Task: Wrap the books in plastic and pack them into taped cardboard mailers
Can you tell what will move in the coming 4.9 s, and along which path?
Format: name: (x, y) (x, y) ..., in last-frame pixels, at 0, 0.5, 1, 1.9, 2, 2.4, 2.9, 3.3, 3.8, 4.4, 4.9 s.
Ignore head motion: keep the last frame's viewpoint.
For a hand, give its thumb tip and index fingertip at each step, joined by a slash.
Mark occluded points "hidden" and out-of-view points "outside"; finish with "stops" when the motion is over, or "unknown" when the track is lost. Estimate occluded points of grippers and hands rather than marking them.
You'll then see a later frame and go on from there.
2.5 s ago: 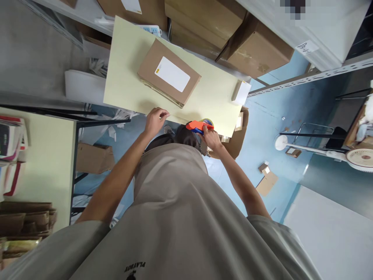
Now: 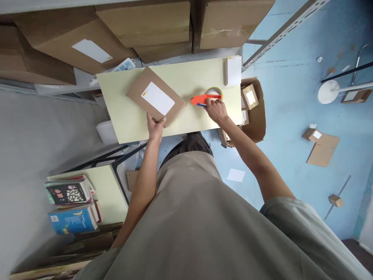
brown cardboard mailer box: (156, 96) (151, 103) (145, 101) (143, 101) (144, 102) (145, 102) (150, 101) (144, 101) (144, 101) (146, 100) (148, 103)
orange and blue tape dispenser: (206, 99) (170, 122) (170, 124) (179, 110) (180, 111) (201, 90) (192, 80) (181, 69) outside outside outside
left hand: (167, 115)/(149, 104) (146, 111)/(131, 94) (173, 97)/(155, 80) (169, 110)/(163, 95) (170, 110)/(165, 98) (172, 111)/(168, 100) (176, 112)/(174, 102) (189, 96)/(180, 68) outside (170, 118)/(166, 104) (176, 122)/(170, 106)
right hand: (205, 107)/(209, 101) (176, 126)/(173, 122) (166, 133)/(163, 132) (185, 114)/(180, 113) (183, 115)/(180, 115) (205, 96)/(203, 89) unknown

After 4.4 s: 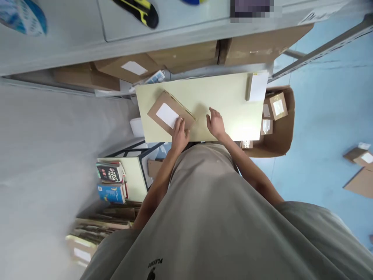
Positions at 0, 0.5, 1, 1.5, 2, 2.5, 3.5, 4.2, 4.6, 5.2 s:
brown cardboard mailer box: (170, 115) (171, 116) (172, 117) (192, 119) (194, 120) (190, 103) (194, 108) stops
white shipping label: hidden hidden hidden hidden hidden hidden (255, 87) (263, 84) (259, 103) (255, 120)
left hand: (188, 131)/(186, 119) (193, 135)/(189, 121) (167, 87)/(163, 91) (175, 123)/(176, 120) (181, 123)/(184, 123) (177, 122)/(174, 113) (209, 113)/(212, 104) (241, 118)/(242, 104) (245, 109)/(251, 97) (262, 114)/(256, 114)
right hand: (208, 116)/(208, 109) (199, 124)/(191, 116) (199, 115)/(193, 117) (215, 114)/(216, 113) (209, 113)/(209, 114) (203, 120)/(206, 113) (251, 94)/(255, 80) (267, 85)/(259, 87) (260, 116)/(255, 117) (253, 132)/(250, 132)

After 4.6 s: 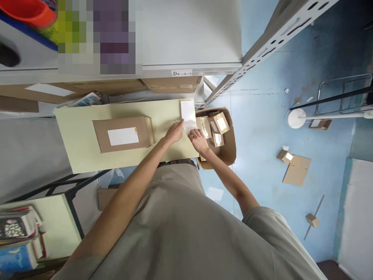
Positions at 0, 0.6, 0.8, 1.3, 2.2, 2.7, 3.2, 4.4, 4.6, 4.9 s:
white shipping label: (190, 126) (186, 142) (176, 140) (137, 151) (66, 169) (88, 165) (88, 168) (110, 155) (106, 160) (99, 168)
left hand: (179, 131)/(184, 120) (189, 137)/(187, 136) (165, 139)/(169, 146) (117, 157)/(125, 153) (73, 175)/(84, 171) (20, 158)/(25, 164) (28, 146)/(40, 147) (107, 164)/(108, 156) (105, 163)/(102, 152) (102, 164)/(107, 159)
right hand: (191, 137)/(189, 138) (185, 153)/(183, 153) (179, 130)/(182, 131) (136, 139)/(145, 134) (61, 176)/(77, 174) (93, 171)/(102, 171) (88, 172)/(102, 171) (119, 153)/(120, 154) (113, 169)/(113, 171) (103, 178)/(106, 179)

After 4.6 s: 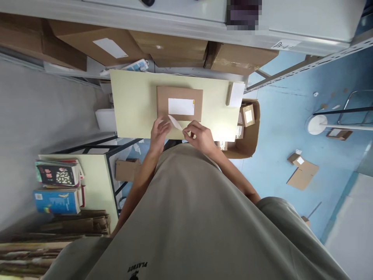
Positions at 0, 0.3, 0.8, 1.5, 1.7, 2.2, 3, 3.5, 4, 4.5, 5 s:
white shipping label: (175, 123) (173, 129) (180, 107) stops
left hand: (172, 127)/(165, 116) (171, 126)/(169, 124) (167, 108)/(168, 109) (168, 108)/(169, 108) (168, 107)/(169, 109) (169, 107)/(169, 109) (169, 108)/(169, 110) (169, 107)/(170, 110) (169, 105)/(170, 109) (169, 113)/(166, 107) (160, 111)/(159, 106)
right hand: (186, 131)/(183, 134) (186, 135)/(184, 138) (192, 107)/(194, 113) (193, 107)/(193, 111) (193, 107)/(193, 111) (194, 108)/(193, 111) (193, 110)/(192, 111) (175, 114)/(171, 108) (174, 111)/(169, 99) (178, 118)/(171, 109) (207, 122)/(209, 114)

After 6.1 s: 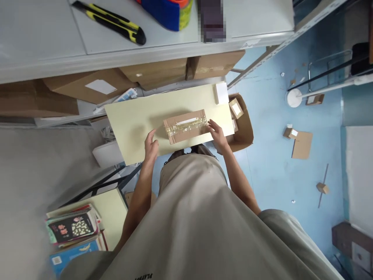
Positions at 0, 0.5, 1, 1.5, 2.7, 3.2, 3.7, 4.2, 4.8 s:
brown cardboard mailer box: (186, 127) (214, 125) (264, 125) (252, 111) hidden hidden hidden hidden hidden
black crossword book: (72, 227) (72, 227) (72, 227) (72, 227) (72, 227) (72, 227) (70, 228) (75, 223) (96, 197)
left hand: (159, 140)/(157, 129) (196, 128)/(192, 122) (252, 122)/(252, 116) (247, 107)/(247, 99) (157, 187)/(150, 179) (107, 240)/(97, 238) (75, 264)/(59, 267) (71, 269)/(67, 265) (94, 215)/(105, 208)
right hand: (206, 125)/(207, 119) (236, 127)/(232, 122) (271, 134)/(266, 133) (255, 122)/(251, 121) (173, 154)/(170, 148) (89, 221)/(97, 208) (73, 228)/(77, 221) (72, 228)/(78, 220) (87, 220)/(107, 205)

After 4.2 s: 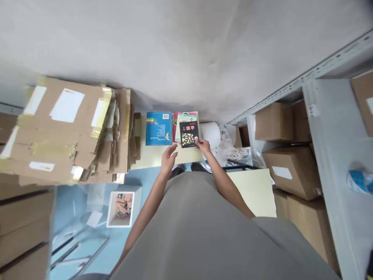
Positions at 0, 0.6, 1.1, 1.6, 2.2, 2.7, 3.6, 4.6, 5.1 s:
black crossword book: (189, 135) (228, 182) (264, 219) (281, 250) (278, 249) outside (282, 259) (274, 253) (272, 240)
left hand: (178, 153)/(177, 146) (217, 181)/(215, 183) (267, 232)/(260, 220) (287, 275)/(285, 257) (289, 268)/(278, 252) outside (291, 278)/(286, 259) (281, 271)/(277, 251) (284, 269)/(275, 252)
right hand: (193, 140)/(198, 145) (236, 202)/(234, 206) (275, 254)/(269, 246) outside/(289, 269) outside/(295, 273) outside outside outside/(291, 277) outside/(287, 264)

